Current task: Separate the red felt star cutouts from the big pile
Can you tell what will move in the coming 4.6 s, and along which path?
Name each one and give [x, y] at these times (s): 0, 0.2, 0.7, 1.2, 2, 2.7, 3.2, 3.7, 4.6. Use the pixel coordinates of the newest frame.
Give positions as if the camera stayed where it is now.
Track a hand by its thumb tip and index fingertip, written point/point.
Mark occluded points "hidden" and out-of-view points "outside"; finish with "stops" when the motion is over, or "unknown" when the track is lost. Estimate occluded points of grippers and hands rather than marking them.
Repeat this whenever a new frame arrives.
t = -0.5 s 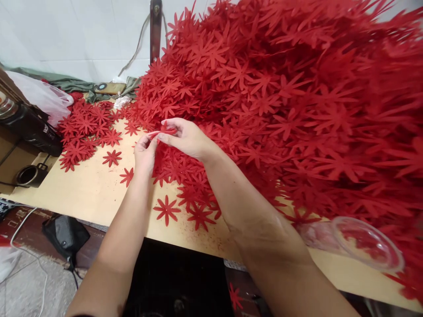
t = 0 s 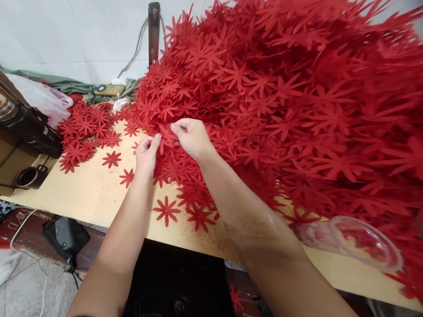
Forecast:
red felt star cutout stack: [128, 178] [128, 178] [128, 178] [128, 178] [129, 151] [130, 142] [162, 145] [174, 142] [184, 134]
red felt star cutout: [167, 210] [167, 210] [167, 210] [167, 210] [167, 210] [168, 193] [172, 187] stops
red felt star cutout: [165, 136] [179, 120] [165, 128] [162, 132] hidden hidden hidden hidden hidden
left hand: [160, 131]/[155, 148] [156, 130]/[151, 145] [162, 134]/[156, 130] [157, 137]/[156, 139] [122, 147]/[120, 133] [126, 135]/[117, 132] [166, 142]/[157, 139] [173, 142]/[167, 134] [179, 130]/[167, 140]
right hand: [168, 123]/[172, 133] [183, 113]/[185, 118] [169, 132]/[170, 126] [164, 131]/[168, 128] [168, 196]/[166, 168] [145, 184]/[143, 167] [160, 149]/[165, 150] [172, 139]/[177, 149] [199, 122]/[201, 138]

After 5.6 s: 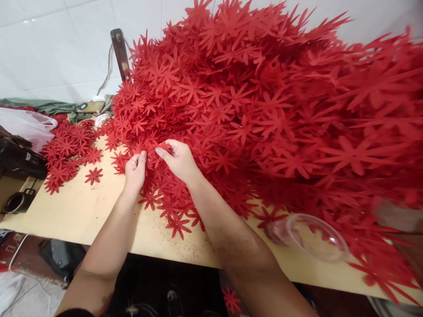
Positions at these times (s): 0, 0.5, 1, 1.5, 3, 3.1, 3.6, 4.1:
red felt star cutout stack: [94, 175] [94, 175] [94, 175] [94, 175] [94, 175] [94, 175] [104, 177] hidden
left hand: [147, 149]/[144, 165] [146, 150]/[147, 163] [150, 155]/[149, 146] [139, 151]/[142, 154] [128, 148]/[137, 140] [117, 157]/[118, 151] [99, 172]/[104, 173] [97, 174]/[99, 173]
right hand: [154, 149]/[157, 152] [161, 143]/[164, 147] [159, 144]/[168, 155] [158, 153]/[161, 156] [175, 145]/[172, 135] [178, 141]/[173, 136] [172, 142]/[167, 142] [169, 144]/[164, 143]

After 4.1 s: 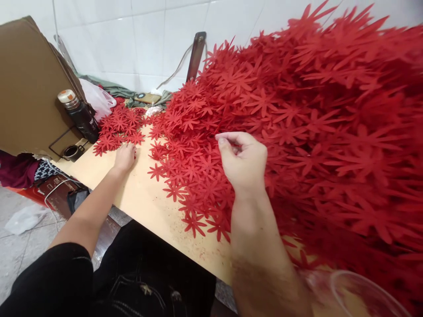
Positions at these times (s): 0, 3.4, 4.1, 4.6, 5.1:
right hand: [220, 140]/[215, 138] [253, 149]/[213, 122] [257, 147]/[215, 121] [207, 154]/[205, 151] [216, 155]/[209, 152]

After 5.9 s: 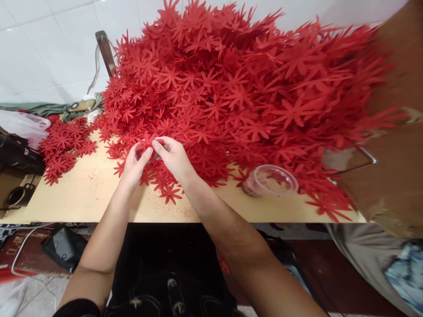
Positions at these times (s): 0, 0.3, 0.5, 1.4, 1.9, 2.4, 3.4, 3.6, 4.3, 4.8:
red felt star cutout stack: [148, 144] [148, 146] [148, 142] [157, 137] [157, 138] [159, 140] [145, 144] [155, 143] stops
left hand: [151, 147]/[147, 144] [151, 149]/[146, 147] [147, 146]/[142, 146] [158, 141]/[157, 144] [157, 142]/[151, 146] [162, 144]/[154, 147] [154, 141]/[144, 150] [156, 142]/[149, 148] [157, 143]/[148, 152] [157, 147]/[152, 151]
right hand: [150, 142]/[152, 143] [148, 152]/[151, 145] [148, 151]/[152, 145] [157, 139]/[159, 140] [161, 133]/[161, 136] [160, 135]/[161, 137] [165, 135]/[169, 134] [153, 146]/[156, 140] [155, 148]/[160, 148] [156, 148]/[157, 137]

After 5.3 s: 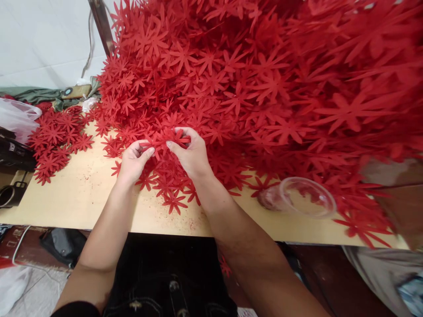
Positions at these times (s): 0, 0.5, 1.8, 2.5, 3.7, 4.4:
red felt star cutout stack: [156, 144] [166, 140] [158, 144] [148, 142] [155, 151] [159, 143]
left hand: [159, 148]/[149, 147] [149, 146]/[143, 131] [155, 142]/[149, 150] [149, 141]/[144, 150] [154, 145]/[149, 144] [158, 146]/[157, 145]
right hand: [165, 143]/[171, 133] [163, 143]/[170, 133] [158, 147]/[163, 140] [171, 141]/[174, 133] [151, 161]/[151, 154] [159, 146]/[162, 138]

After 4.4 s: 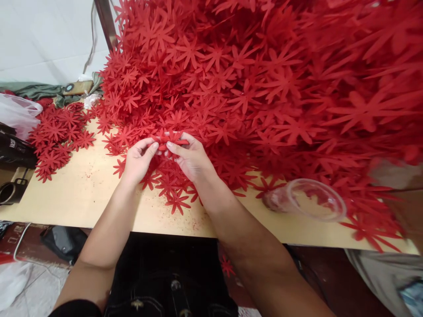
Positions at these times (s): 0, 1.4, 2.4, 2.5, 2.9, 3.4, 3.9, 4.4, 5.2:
red felt star cutout stack: [163, 141] [151, 146] [160, 143] [160, 145] [162, 146] [155, 144] [162, 149] [158, 145] [151, 140]
left hand: [163, 145]/[161, 143] [154, 140]/[148, 143] [163, 147]/[155, 143] [163, 147]/[154, 142] [165, 148]/[162, 147] [156, 143]/[148, 148] [164, 151]/[159, 154] [158, 143]/[149, 143] [148, 138]/[137, 142]
right hand: [164, 145]/[166, 136] [154, 149]/[161, 156] [158, 149]/[159, 147] [159, 149]/[160, 147] [163, 144]/[169, 152] [166, 138]/[173, 142] [159, 143]/[171, 154] [160, 146]/[167, 149] [165, 136]/[173, 143]

